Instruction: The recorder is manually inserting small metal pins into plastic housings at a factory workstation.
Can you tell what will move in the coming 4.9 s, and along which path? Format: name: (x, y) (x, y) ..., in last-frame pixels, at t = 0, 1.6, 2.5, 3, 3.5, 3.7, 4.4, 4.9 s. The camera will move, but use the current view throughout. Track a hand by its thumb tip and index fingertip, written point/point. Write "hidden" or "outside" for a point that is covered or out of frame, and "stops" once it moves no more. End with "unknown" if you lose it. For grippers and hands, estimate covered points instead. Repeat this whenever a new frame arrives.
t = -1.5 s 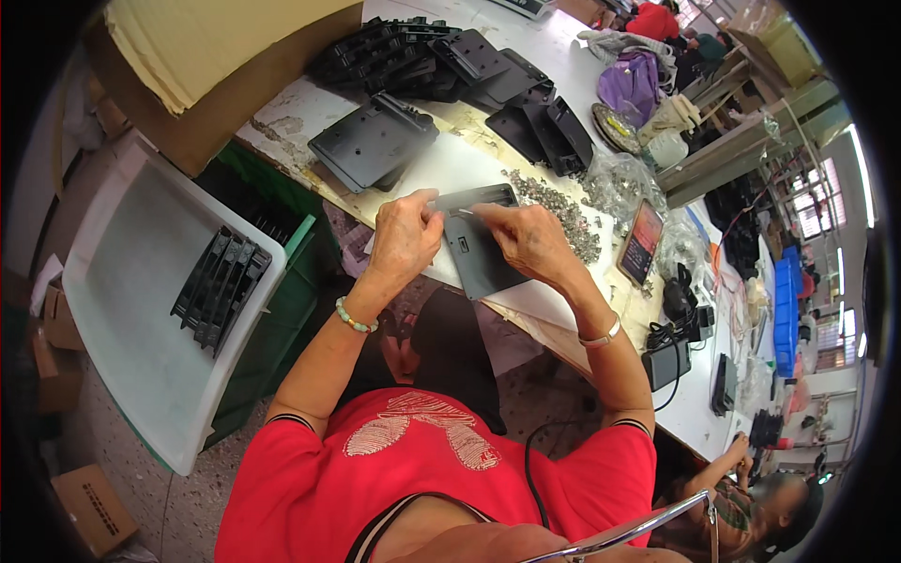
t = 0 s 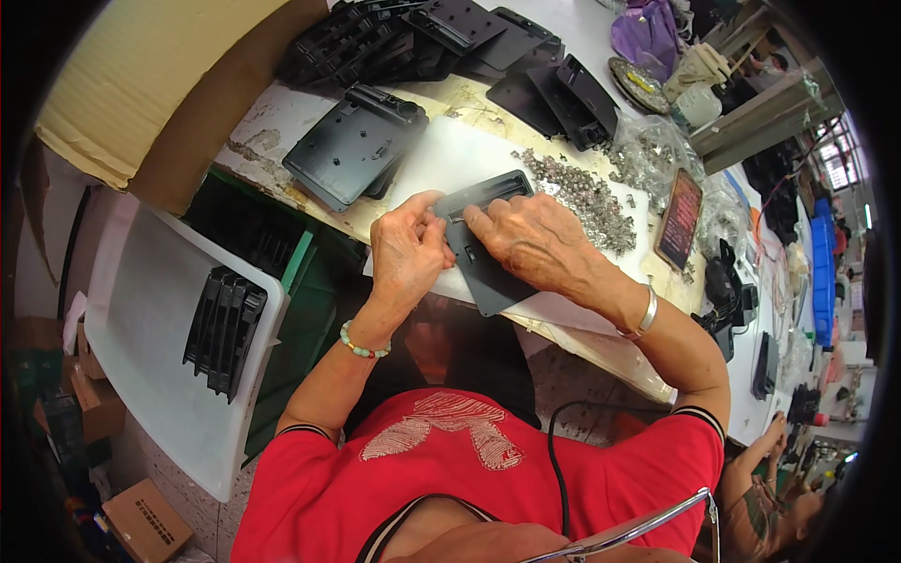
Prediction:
thin metal rod tool: (459, 218) (500, 149) (539, 129) (611, 147) (637, 208) (632, 211) (627, 219) (622, 226)
right hand: (491, 232)/(495, 223) (505, 177)/(508, 178) (542, 145)/(546, 145) (612, 169)/(608, 166) (633, 234)/(636, 233) (627, 231)/(629, 229) (593, 255)/(604, 249) (600, 244)/(598, 255)

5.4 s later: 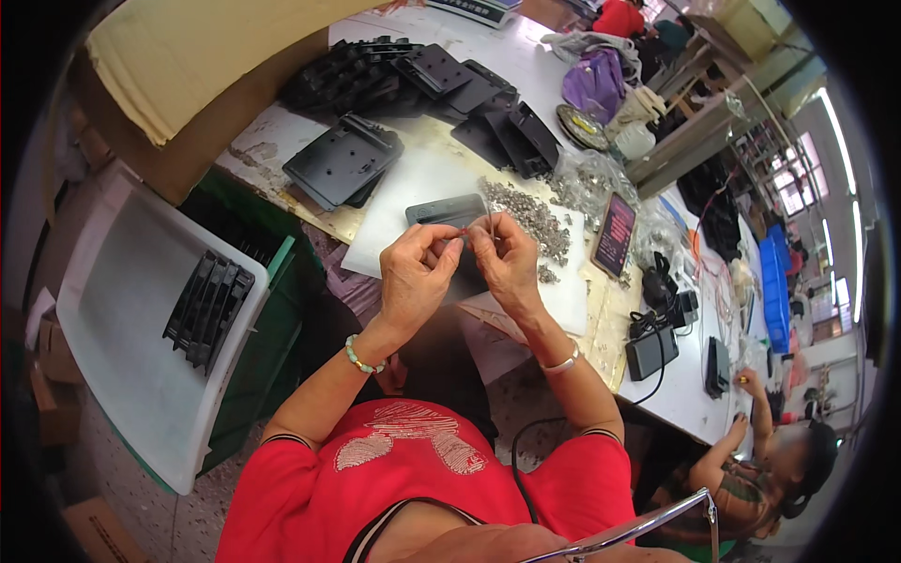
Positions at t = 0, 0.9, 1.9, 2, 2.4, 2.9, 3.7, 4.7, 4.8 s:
thin metal rod tool: (489, 214) (457, 241) (463, 186) (462, 187) (452, 189) (465, 179) hidden hidden hidden
left hand: (455, 241)/(455, 236) (443, 246)/(446, 238) (433, 227)/(425, 202) (433, 227)/(424, 202) (434, 229)/(427, 202) (435, 226)/(426, 204) (429, 216)/(428, 204) stops
right hand: (472, 233)/(472, 235) (462, 247)/(468, 240) (463, 209)/(471, 210) (462, 210)/(470, 212) (460, 211)/(467, 211) (455, 211)/(467, 210) (484, 219)/(464, 213) (471, 230)/(475, 225) (468, 231)/(473, 226)

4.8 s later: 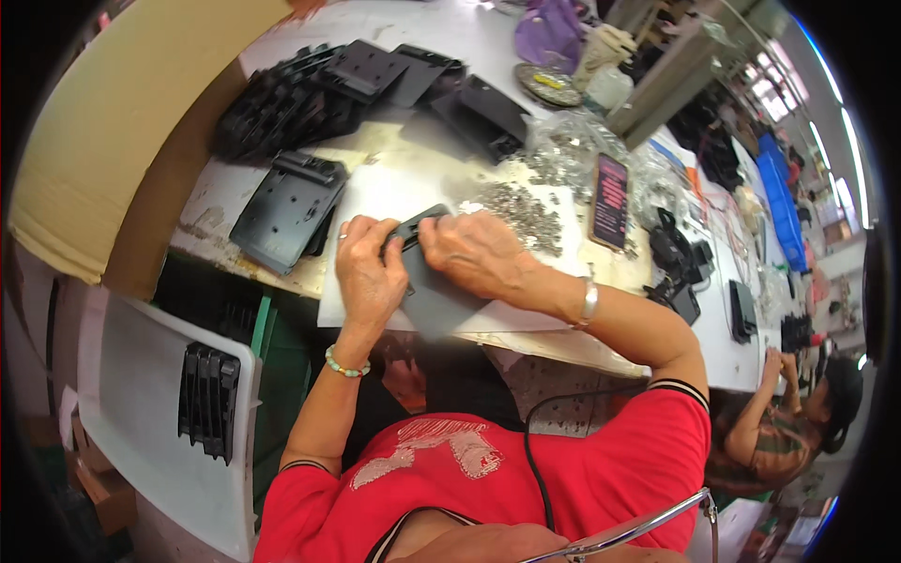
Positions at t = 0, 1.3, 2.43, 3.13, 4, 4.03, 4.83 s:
thin metal rod tool: hidden (532, 173) hidden hidden (465, 200) (465, 200) (461, 191)
left hand: (392, 240)/(394, 226) (396, 229)/(394, 212) (448, 240)/(451, 232) (446, 231)/(449, 228) (421, 229)/(417, 211) stops
right hand: (444, 245)/(448, 237) (532, 189)/(529, 191) (469, 226)/(473, 242) (468, 232)/(476, 234) (461, 209)/(473, 214) (461, 209)/(473, 214) (455, 210)/(462, 217)

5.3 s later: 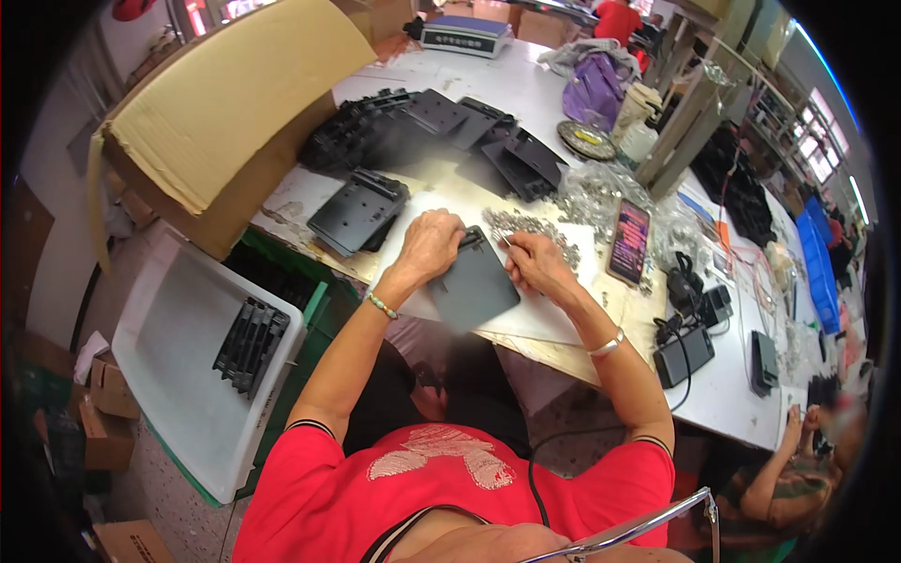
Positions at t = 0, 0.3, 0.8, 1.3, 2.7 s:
dark gray plastic housing: (469, 279) (459, 286) (459, 263) (438, 258) (460, 258)
thin metal rod tool: (505, 239) (503, 238) (492, 222) (450, 228) (427, 245)
left hand: (460, 235)/(457, 231) (422, 249)/(421, 247) (421, 249)/(415, 244) (413, 251)/(391, 233) (421, 257)/(414, 240)
right hand: (511, 249)/(500, 251) (513, 247)/(502, 237) (504, 231)/(489, 220) (462, 234)/(451, 223) (446, 263)/(442, 251)

